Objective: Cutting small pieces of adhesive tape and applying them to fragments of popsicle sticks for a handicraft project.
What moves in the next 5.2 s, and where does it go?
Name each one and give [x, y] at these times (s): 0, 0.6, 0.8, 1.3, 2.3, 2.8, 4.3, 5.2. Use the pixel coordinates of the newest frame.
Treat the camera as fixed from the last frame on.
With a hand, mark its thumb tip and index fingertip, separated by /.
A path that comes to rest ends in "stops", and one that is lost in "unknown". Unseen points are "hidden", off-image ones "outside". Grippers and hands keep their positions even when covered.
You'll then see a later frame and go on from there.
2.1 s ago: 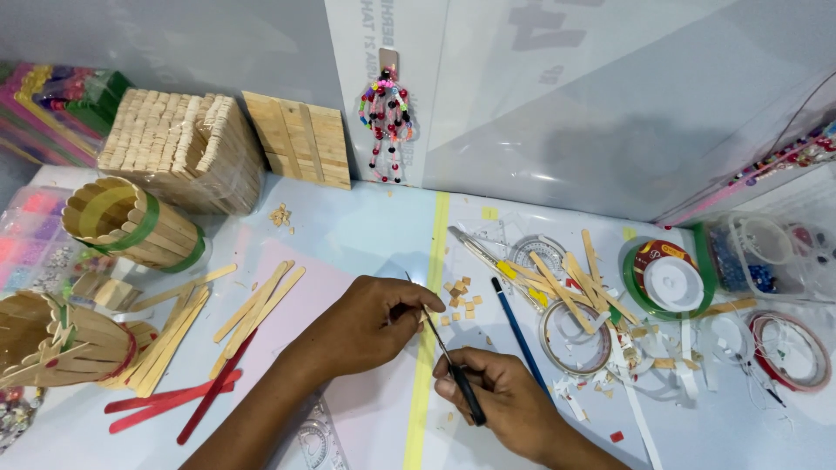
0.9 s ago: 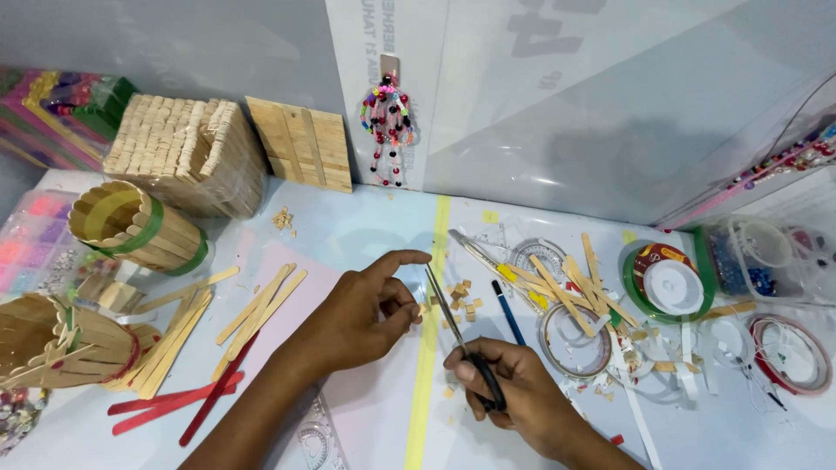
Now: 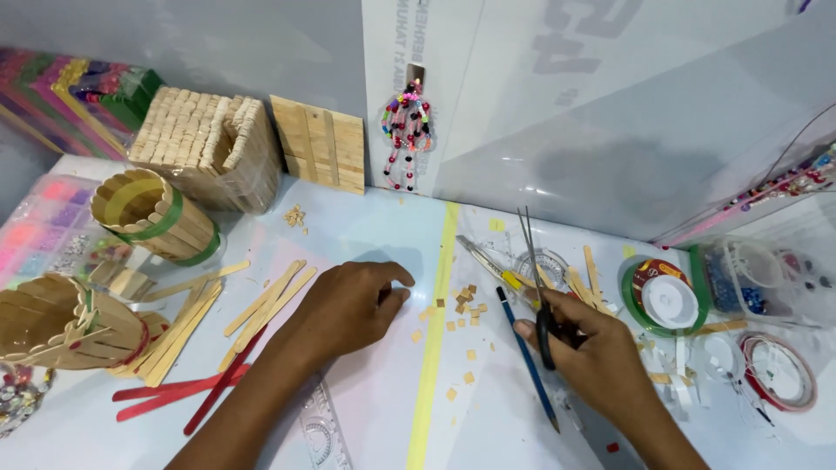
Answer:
black-handled scissors: [539, 294] [547, 365] [547, 356] [494, 342] [470, 360] [463, 365] [463, 369] [456, 374]
small popsicle stick fragment: [417, 336] [422, 327] [424, 324] [429, 315] [432, 314] [431, 331] [429, 335] [425, 338]
left hand: [399, 295]/[411, 289] [395, 334]/[380, 323] [386, 331]/[377, 324] [426, 309]/[439, 302] [429, 312]/[431, 246] [430, 333]/[431, 250] [428, 339]/[435, 253] [425, 339]/[435, 263]
right hand: [517, 330]/[523, 292] [539, 400]/[567, 381] [534, 394]/[556, 351] [483, 378]/[478, 340] [468, 395]/[453, 370] [466, 404]/[450, 380] [465, 417]/[449, 387] [454, 417]/[445, 393]

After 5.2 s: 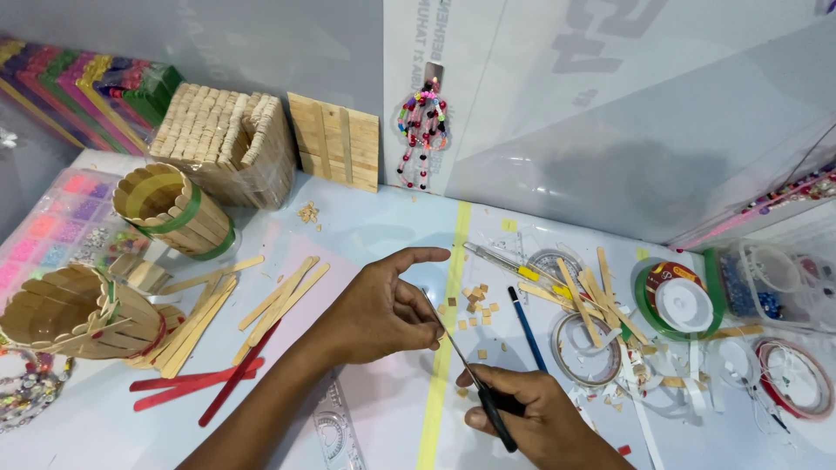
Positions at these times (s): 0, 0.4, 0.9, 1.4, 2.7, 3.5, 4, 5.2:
black-handled scissors: [469, 371] [473, 361] [484, 365] [478, 369] [484, 359] [507, 374] [497, 367] [497, 367]
white adhesive tape roll: [585, 349] [585, 349] [585, 349] [585, 349] [585, 349] [585, 349] [591, 341] [459, 273]
left hand: [441, 335]/[450, 259] [439, 333]/[452, 256] [442, 322]/[453, 251] [442, 325]/[453, 251] [440, 319]/[452, 262] [419, 305]/[433, 292] [408, 278]/[420, 269] [450, 307]/[447, 243]
right hand: [466, 413]/[458, 389] [471, 406]/[459, 373] [484, 408]/[467, 380] [478, 410]/[461, 386] [484, 399]/[471, 373] [537, 380]/[535, 380] [573, 367]/[585, 369] [481, 291]/[468, 269]

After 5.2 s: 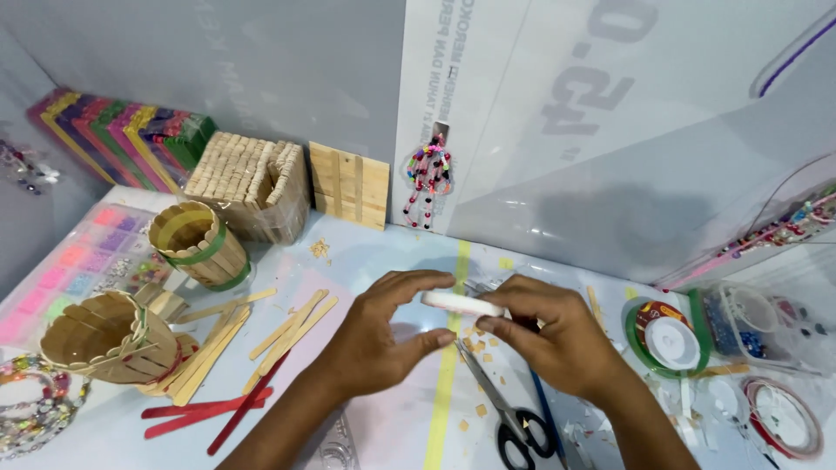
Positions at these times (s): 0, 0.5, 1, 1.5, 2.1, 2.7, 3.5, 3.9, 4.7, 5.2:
white adhesive tape roll: [464, 305] [445, 313] [398, 243] [423, 273] [428, 283] [418, 273] [427, 273] [427, 275] [442, 281] [439, 278]
left hand: [453, 338]/[451, 280] [436, 327]/[442, 316] [357, 260]/[374, 254] [411, 293]/[418, 265] [411, 293]/[417, 280] [395, 280]/[406, 264] [395, 276]/[405, 256] [395, 275]/[404, 256] [423, 298]/[428, 255] [417, 293]/[424, 265]
right hand: [481, 324]/[469, 304] [535, 308]/[523, 296] [427, 265]/[435, 225] [453, 266]/[435, 242] [433, 295]/[421, 279] [439, 285]/[427, 261] [460, 298]/[458, 295] [527, 270]/[519, 266] [451, 296]/[435, 277] [451, 293]/[440, 275]

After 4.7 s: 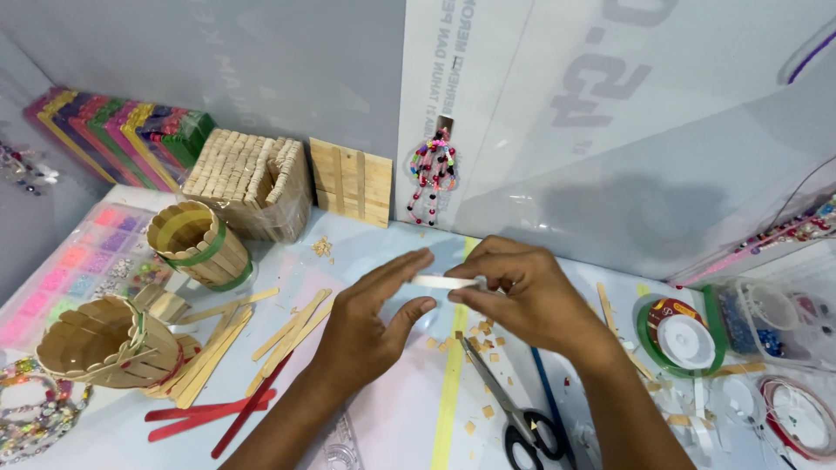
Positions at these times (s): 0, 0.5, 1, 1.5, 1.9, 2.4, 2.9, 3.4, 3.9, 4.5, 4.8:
white adhesive tape roll: [447, 282] [444, 279] [431, 282] [405, 274] [404, 270] [412, 275] [415, 278] [425, 282] [412, 317] [412, 313] [403, 336]
left hand: [428, 299]/[432, 255] [421, 294]/[428, 265] [422, 292]/[433, 273] [394, 277]/[394, 246] [407, 290]/[399, 252] [423, 301]/[412, 260] [428, 307]/[418, 262] [420, 325]/[414, 277] [414, 315]/[434, 286] [419, 295]/[431, 292] [429, 297]/[437, 288]
right hand: [457, 296]/[440, 278] [457, 294]/[445, 276] [448, 282]/[437, 264] [436, 344]/[426, 336] [435, 340]/[431, 339] [451, 271]/[431, 268] [427, 283]/[424, 272] [467, 264]/[461, 263] [445, 292]/[441, 298] [445, 290]/[438, 290] [444, 290]/[437, 283]

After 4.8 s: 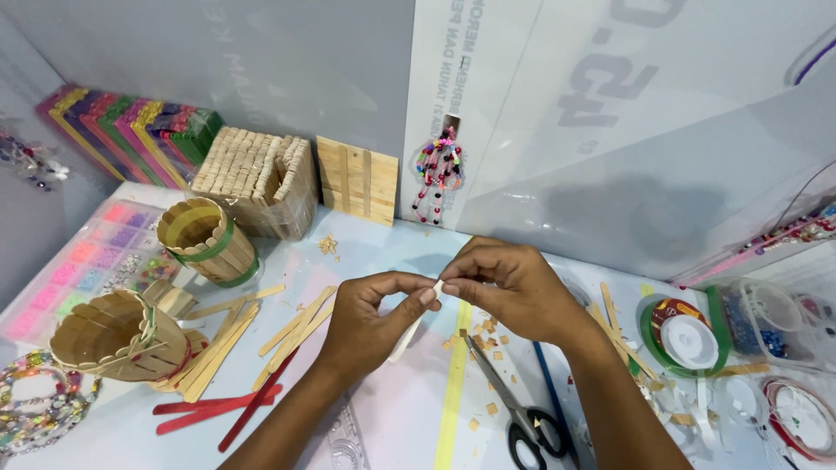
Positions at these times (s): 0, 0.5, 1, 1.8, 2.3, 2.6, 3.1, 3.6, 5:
white adhesive tape roll: [408, 332] [413, 308] [404, 308] [408, 308] [409, 308] [411, 307] [411, 307] [411, 307] [419, 310]
left hand: [433, 293]/[441, 285] [421, 283]/[427, 279] [410, 273]/[414, 269] [404, 273]/[408, 266] [406, 273]/[410, 266] [407, 275]/[412, 266] [407, 275]/[412, 266] [408, 274]/[413, 266] [421, 279]/[425, 270]
right hand: [448, 287]/[441, 280] [466, 262]/[456, 250] [450, 266]/[445, 258] [423, 269]/[422, 263] [421, 266]/[420, 258] [422, 266]/[420, 257] [421, 266]/[420, 258] [421, 265]/[420, 257] [429, 262]/[422, 266]

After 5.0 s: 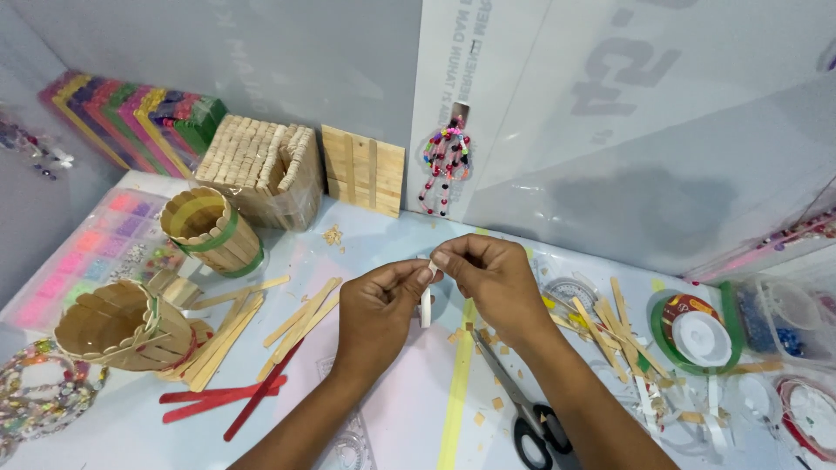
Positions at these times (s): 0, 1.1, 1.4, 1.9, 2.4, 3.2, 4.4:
white adhesive tape roll: [426, 303] [431, 295] [456, 305] [461, 387] [460, 420] [464, 391] [439, 395]
small popsicle stick fragment: hidden hidden hidden hidden hidden [450, 338] [443, 371]
left hand: [428, 272]/[432, 262] [420, 279]/[420, 255] [438, 280]/[440, 269] [425, 350]/[433, 362] [424, 366]/[429, 377] [418, 346]/[428, 360] [429, 365]/[432, 380]
right hand: [437, 254]/[429, 259] [428, 316]/[428, 276] [455, 308]/[446, 284] [475, 409]/[460, 371] [469, 331]/[454, 321] [461, 343]/[458, 343] [470, 377]/[467, 368]

